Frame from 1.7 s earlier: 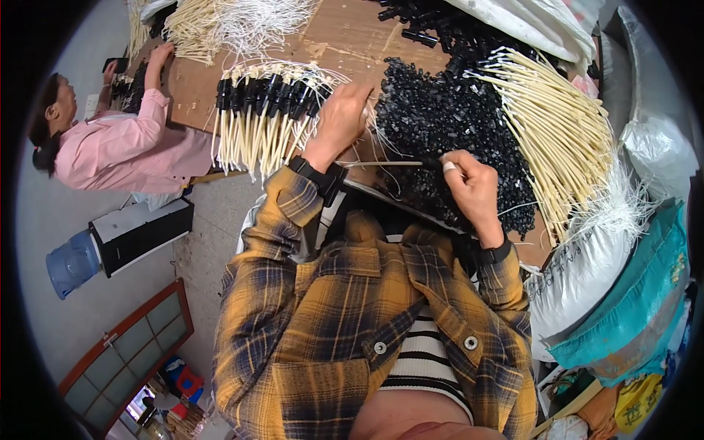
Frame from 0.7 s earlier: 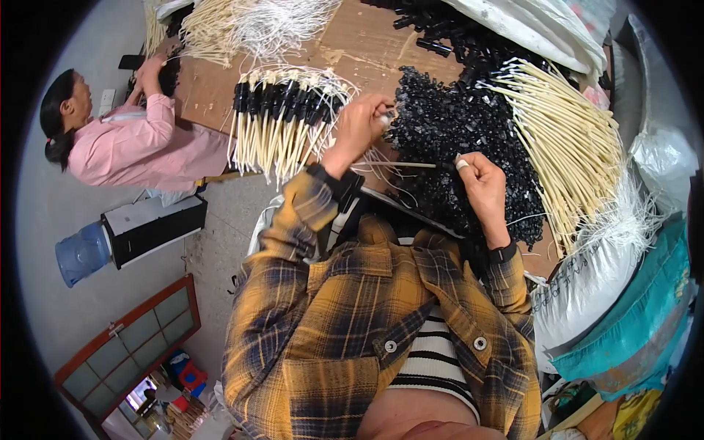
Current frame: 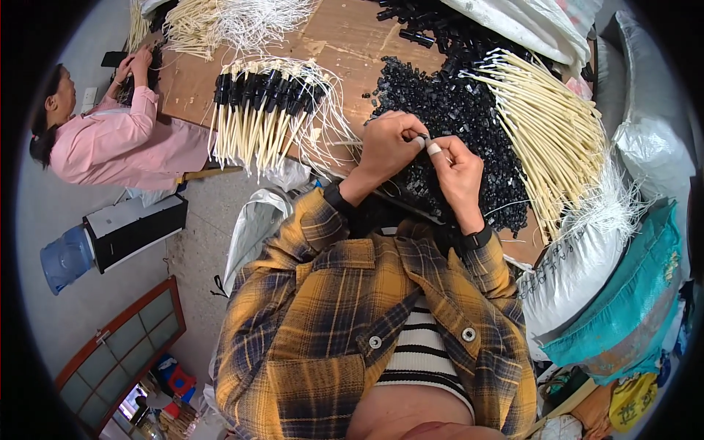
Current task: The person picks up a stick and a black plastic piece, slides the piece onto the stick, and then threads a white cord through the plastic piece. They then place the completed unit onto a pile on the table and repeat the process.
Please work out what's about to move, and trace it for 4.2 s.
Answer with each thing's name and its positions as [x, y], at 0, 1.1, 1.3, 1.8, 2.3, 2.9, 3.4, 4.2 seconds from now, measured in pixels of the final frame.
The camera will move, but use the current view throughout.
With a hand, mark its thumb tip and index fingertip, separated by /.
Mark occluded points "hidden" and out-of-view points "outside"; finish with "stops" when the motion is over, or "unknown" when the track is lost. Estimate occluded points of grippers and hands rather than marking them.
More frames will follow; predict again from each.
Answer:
cream stick with black sleeve and white cord: [405, 145] [396, 145] [378, 149] [285, 111] [298, 118] [317, 128] stops
cream stick with white cord: hidden hidden hidden hidden hidden [468, 115] [452, 136] [402, 137]
black plastic sleeve: hidden hidden hidden hidden [412, 41] [398, 91] [395, 98] [412, 135]
left hand: [417, 141]/[421, 132] [413, 151]/[425, 145] [402, 150]/[416, 144] [307, 108]/[296, 91] [403, 40]/[411, 33] [393, 101]/[415, 85] [387, 107]/[417, 94] [414, 149]/[419, 135]
right hand: [431, 145]/[433, 147] [434, 160]/[438, 153] [420, 160]/[425, 150] [390, 180]/[387, 170] [530, 177]/[532, 172] [503, 163]/[504, 155] [489, 177]/[488, 168] [428, 162]/[432, 153]

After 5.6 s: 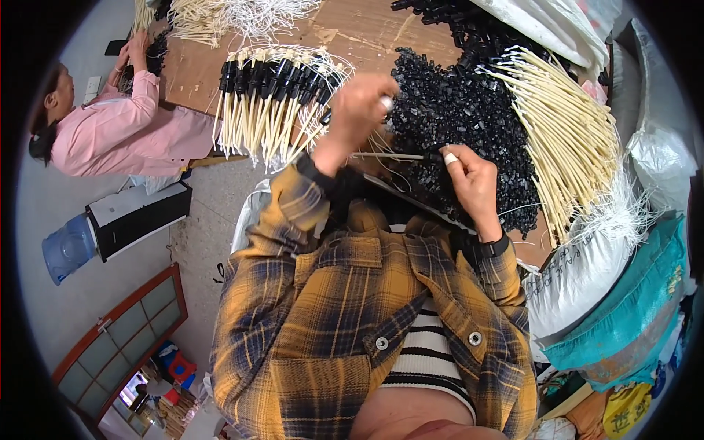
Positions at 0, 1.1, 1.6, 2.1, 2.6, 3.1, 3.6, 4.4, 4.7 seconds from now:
cream stick with white cord: [405, 156] [408, 136] [410, 136] [404, 135] [383, 134] hidden hidden hidden hidden
black plastic sleeve: [432, 158] hidden hidden [436, 140] [413, 129] hidden hidden hidden hidden
cream stick with white cord: hidden hidden hidden hidden hidden hidden [513, 129] [472, 128] [431, 144]
black plastic sleeve: hidden hidden hidden hidden hidden hidden [434, 61] [418, 87] [421, 99]
left hand: [385, 99]/[391, 89] [434, 140]/[443, 133] [428, 133]/[432, 131] [431, 148]/[449, 132] [408, 134]/[410, 126] [437, 73]/[451, 59] [426, 58]/[441, 54] [411, 93]/[433, 81] [461, 160]/[474, 156]
right hand: [448, 155]/[445, 150] [445, 143]/[447, 141] [446, 148]/[447, 141] [463, 153]/[457, 136] [448, 147]/[458, 125] [527, 158]/[530, 155] [543, 175]/[546, 167] [502, 171]/[504, 160] [480, 154]/[482, 149]

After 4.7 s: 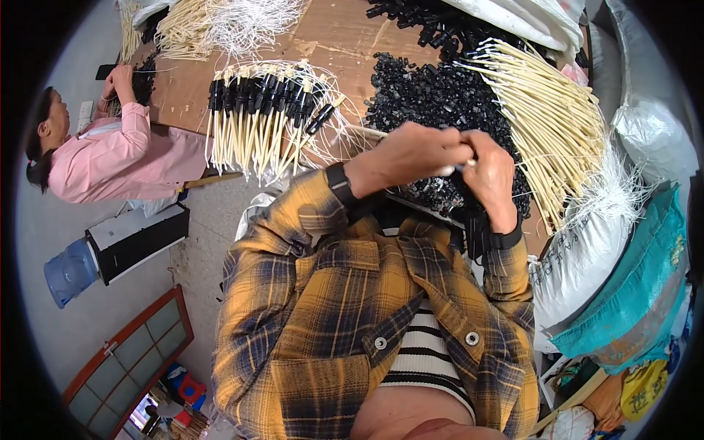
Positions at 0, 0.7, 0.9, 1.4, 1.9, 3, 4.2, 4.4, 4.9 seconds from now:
cream stick with white cord: [416, 144] [391, 136] [392, 136] [392, 143] [383, 152] [391, 141] [402, 133] [394, 135] [393, 138]
black plastic sleeve: [403, 101] [413, 132] [416, 134] [416, 147] hidden hidden [434, 142] [427, 141] [424, 139]
left hand: [446, 157]/[459, 151] [406, 138]/[421, 121] [405, 140]/[422, 122] [417, 159]/[436, 131] [407, 153]/[416, 150] [425, 142]/[431, 117] [418, 148]/[439, 130] [424, 146]/[434, 132] [416, 142]/[422, 125]
right hand: [465, 149]/[467, 144] [443, 147]/[441, 139] [443, 145]/[443, 138] [435, 155]/[434, 144] [431, 157]/[427, 149] [438, 144]/[433, 143] [454, 152]/[450, 142] [454, 160]/[446, 143] [451, 152]/[438, 137]

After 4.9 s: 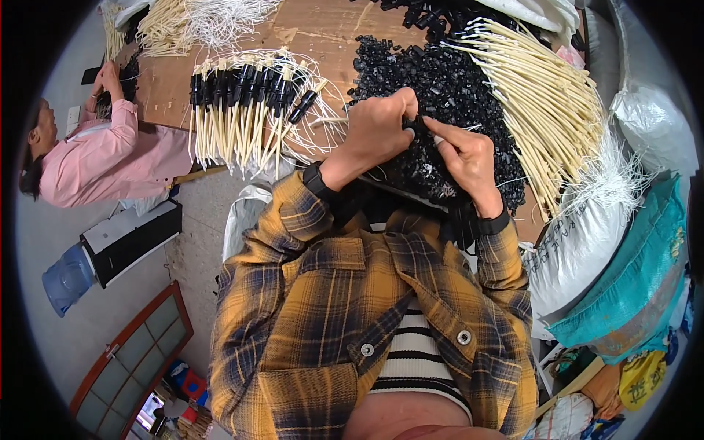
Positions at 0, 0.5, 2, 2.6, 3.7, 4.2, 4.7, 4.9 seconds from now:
cream stick with white cord: [380, 123] [363, 131] hidden hidden hidden hidden hidden hidden
cream stick with white cord: hidden hidden [449, 107] [406, 133] [406, 122] [386, 121] [378, 128] [375, 132]
black plastic sleeve: hidden hidden [386, 85] hidden [416, 117] [404, 120] [412, 131] [413, 140]
left hand: [404, 127]/[411, 109] [387, 128]/[399, 118] [390, 92]/[405, 75] [433, 155]/[450, 148] [420, 134]/[429, 126] [390, 125]/[407, 109] [405, 141]/[424, 119] [401, 145]/[424, 122]
right hand: [442, 137]/[428, 122] [413, 129]/[418, 112] [482, 144]/[480, 129] [456, 133]/[453, 125] [419, 146]/[431, 122] [438, 134]/[436, 122] [434, 137]/[430, 125] [430, 144]/[426, 130]

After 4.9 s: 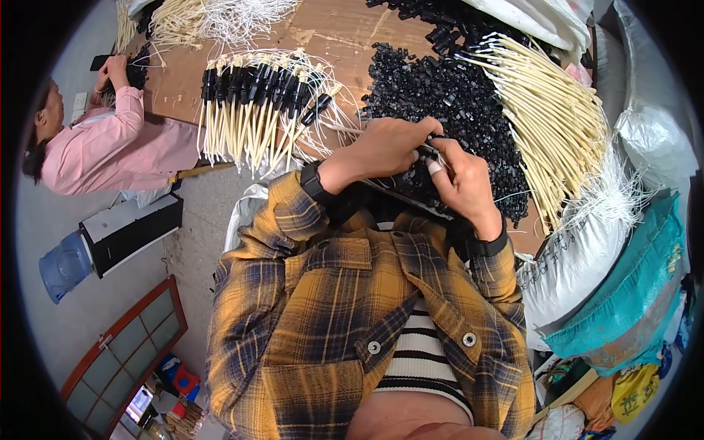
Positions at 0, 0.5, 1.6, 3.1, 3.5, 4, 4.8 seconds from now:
cream stick with white cord: [387, 139] [387, 147] [391, 159] [401, 126] [415, 137] [400, 136] hidden
black plastic sleeve: [424, 148] hidden [421, 156] [417, 133] [440, 145] hidden hidden
left hand: [411, 153]/[435, 131] [420, 147]/[426, 145] [367, 107]/[375, 94] [411, 125]/[420, 117] [428, 155]/[449, 138] [427, 148]/[441, 139] [410, 67]/[420, 50]
right hand: [440, 153]/[437, 140] [435, 151]/[431, 140] [435, 152]/[432, 150] [435, 144]/[441, 138] [469, 146]/[467, 137] [443, 153]/[449, 149] [498, 152]/[502, 142]

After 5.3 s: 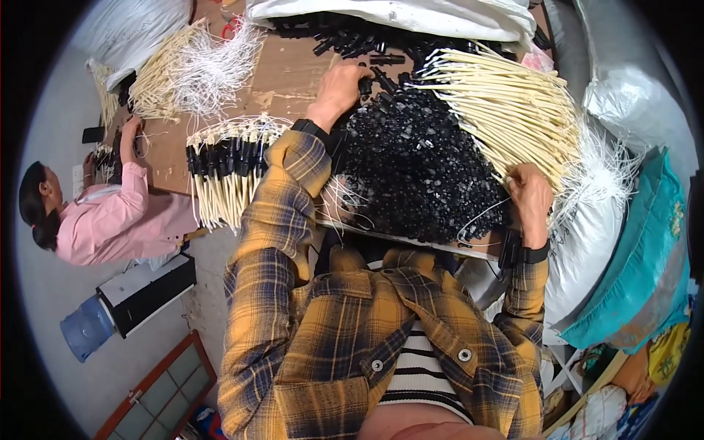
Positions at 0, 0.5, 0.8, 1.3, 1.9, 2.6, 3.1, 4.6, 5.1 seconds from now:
cream stick with white cord: [497, 163] [466, 147] [418, 155] [385, 177] [367, 172] [368, 171] [372, 166] [362, 205] [370, 192]
black plastic sleeve: [364, 84] [364, 110] [375, 142] [375, 153] [375, 166] [382, 166] [382, 161] [385, 195] [400, 184]
left hand: [354, 81]/[369, 74] [360, 115]/[371, 101] [371, 144]/[390, 134] [410, 181]/[428, 174] [379, 178]/[383, 165] [376, 178]/[387, 159] [384, 175]/[388, 157] [363, 166]/[369, 159] [324, 130]/[319, 117]
right hand: [512, 180]/[513, 173] [489, 165]/[484, 152] [442, 169]/[438, 156] [444, 173]/[446, 159] [398, 190]/[396, 177] [407, 181]/[404, 174] [410, 177]/[408, 171] [401, 187]/[398, 184] [415, 176]/[414, 175]

